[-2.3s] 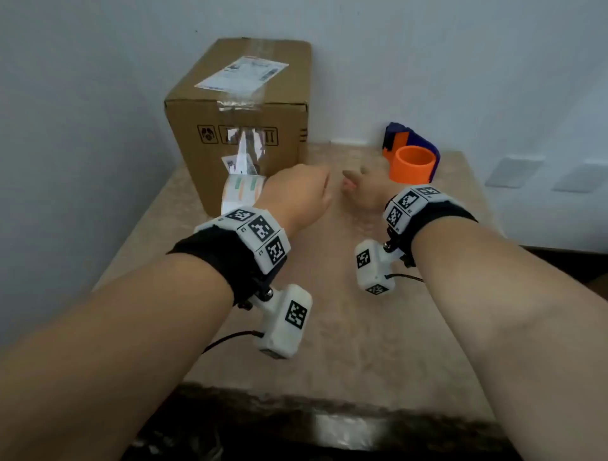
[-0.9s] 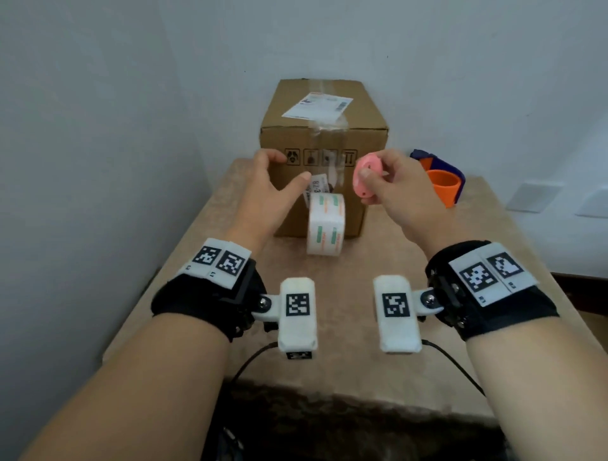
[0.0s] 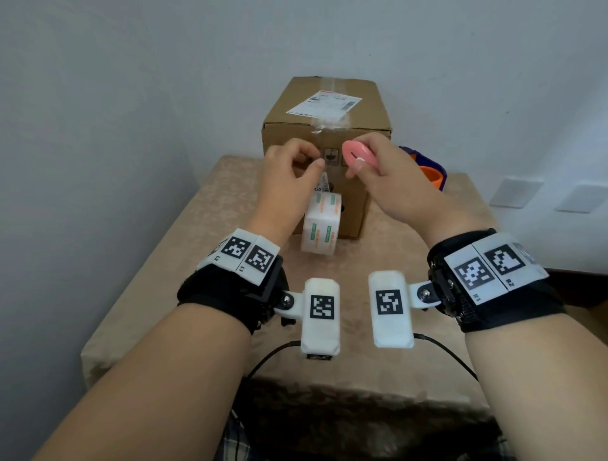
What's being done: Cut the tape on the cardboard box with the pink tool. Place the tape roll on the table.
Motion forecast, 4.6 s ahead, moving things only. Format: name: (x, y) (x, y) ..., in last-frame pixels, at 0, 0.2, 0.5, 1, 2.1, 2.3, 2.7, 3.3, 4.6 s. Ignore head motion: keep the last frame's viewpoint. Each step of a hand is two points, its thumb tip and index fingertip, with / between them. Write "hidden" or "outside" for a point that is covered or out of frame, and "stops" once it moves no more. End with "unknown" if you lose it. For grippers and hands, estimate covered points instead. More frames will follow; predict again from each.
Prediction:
clear tape roll with printed white core: (321, 222) (320, 217) (320, 215) (311, 211) (312, 215) (312, 219) (320, 224) (423, 237) (387, 221)
pink oval cutter: (359, 155) (355, 157) (345, 163) (340, 176) (340, 175) (342, 179) (351, 181) (432, 216) hidden
left hand: (322, 159)/(319, 153) (324, 168)/(336, 165) (318, 177)/(323, 166) (319, 180)/(318, 178) (320, 183)/(302, 179) (321, 185)/(304, 180) (326, 183)/(313, 179) (414, 216)/(406, 208) (316, 143)/(272, 107)
right hand: (352, 158)/(346, 145) (349, 158)/(346, 147) (344, 165)/(337, 149) (333, 172)/(333, 170) (338, 175)/(344, 177) (347, 178)/(348, 179) (347, 176)/(355, 182) (428, 215)/(428, 214) (345, 154)/(387, 104)

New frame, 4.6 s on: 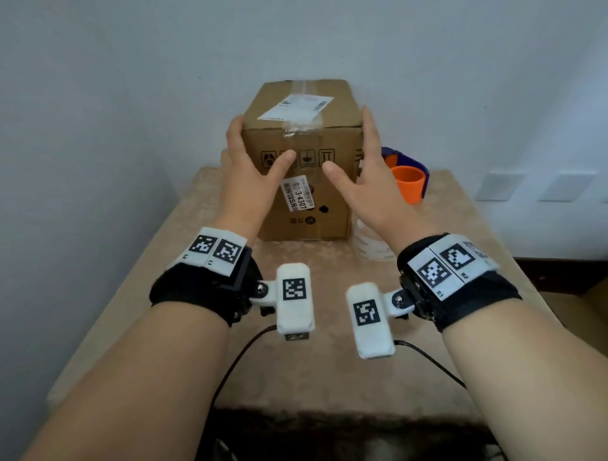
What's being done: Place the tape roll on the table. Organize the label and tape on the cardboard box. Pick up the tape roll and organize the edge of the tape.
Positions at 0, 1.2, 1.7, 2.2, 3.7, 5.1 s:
left hand: (290, 150)/(241, 115) (303, 153)/(294, 127) (294, 159)/(293, 140) (297, 185)/(287, 142) (295, 169)/(287, 129) (361, 205)/(367, 199)
right hand: (321, 161)/(361, 106) (304, 188)/(332, 145) (296, 169)/(306, 143) (299, 204)/(306, 137) (307, 174)/(306, 129) (423, 218)/(413, 197)

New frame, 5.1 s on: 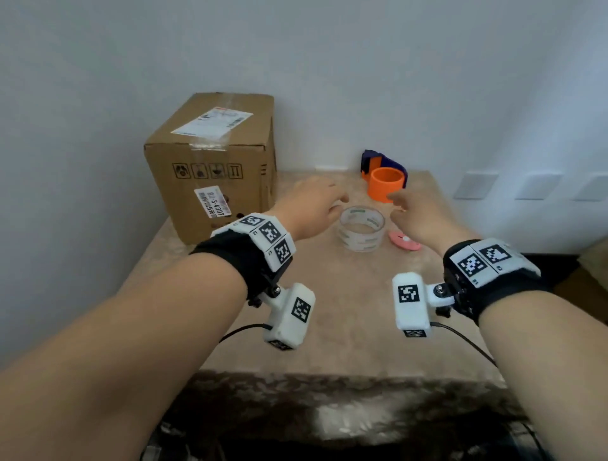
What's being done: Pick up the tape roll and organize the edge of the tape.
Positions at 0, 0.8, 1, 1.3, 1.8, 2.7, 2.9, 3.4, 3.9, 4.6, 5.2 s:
clear tape roll with printed white core: (361, 228) (337, 217) (325, 214) (325, 217) (322, 235) (319, 229) (325, 229) (333, 246) (346, 244) (344, 254) (339, 254)
left hand: (340, 202)/(346, 197) (330, 220)/(343, 219) (325, 212)/(337, 211) (329, 214)/(339, 212) (327, 223)/(332, 233) (322, 208)/(327, 228) (312, 197)/(316, 217) (321, 202)/(334, 214) (346, 226)/(348, 226) (332, 248)/(337, 244) (317, 258)/(333, 248)
right hand: (395, 214)/(388, 195) (329, 227)/(346, 186) (326, 218)/(335, 188) (328, 218)/(338, 187) (323, 239)/(333, 231) (314, 231)/(328, 207) (331, 209)/(329, 210) (362, 180)/(342, 221) (356, 180)/(349, 217) (340, 193)/(341, 229) (333, 192)/(335, 228)

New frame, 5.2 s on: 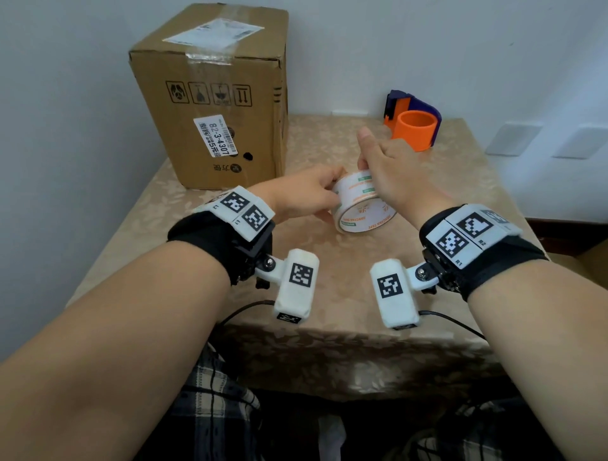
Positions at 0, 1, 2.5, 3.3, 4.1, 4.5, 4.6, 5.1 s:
clear tape roll with printed white core: (363, 202) (345, 168) (346, 166) (346, 166) (342, 168) (348, 169) stops
left hand: (337, 207)/(356, 196) (342, 177)/(346, 171) (354, 167)/(345, 167) (351, 157)/(345, 163) (342, 151)/(337, 156) (347, 153)/(342, 159) (350, 154)/(344, 160) (354, 156)/(347, 161)
right hand: (361, 128)/(360, 172) (368, 149)/(355, 139) (354, 161)/(361, 144) (368, 146)/(365, 144) (356, 135)/(356, 138) (376, 136)/(384, 111) (386, 138)/(371, 138) (372, 148)/(369, 150)

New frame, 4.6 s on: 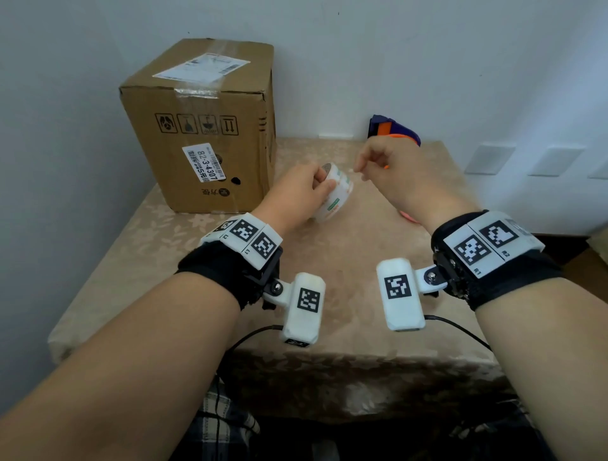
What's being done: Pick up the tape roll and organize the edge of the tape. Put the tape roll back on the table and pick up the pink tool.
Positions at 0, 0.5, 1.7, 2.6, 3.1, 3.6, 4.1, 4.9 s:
clear tape roll with printed white core: (333, 192) (336, 193) (320, 205) (323, 192) (325, 199) (339, 180) (312, 141) (317, 154)
left hand: (334, 178)/(328, 184) (338, 180)/(331, 184) (334, 172)/(337, 179) (338, 182)/(330, 159) (340, 191)/(334, 162) (346, 182)/(340, 185) (325, 154)/(327, 154) (328, 167)/(330, 151)
right hand: (366, 164)/(352, 164) (354, 173)/(351, 175) (337, 163)/(331, 162) (343, 165)/(335, 162) (344, 180)/(336, 170) (363, 175)/(353, 176) (389, 157)/(381, 157) (407, 200)/(418, 211)

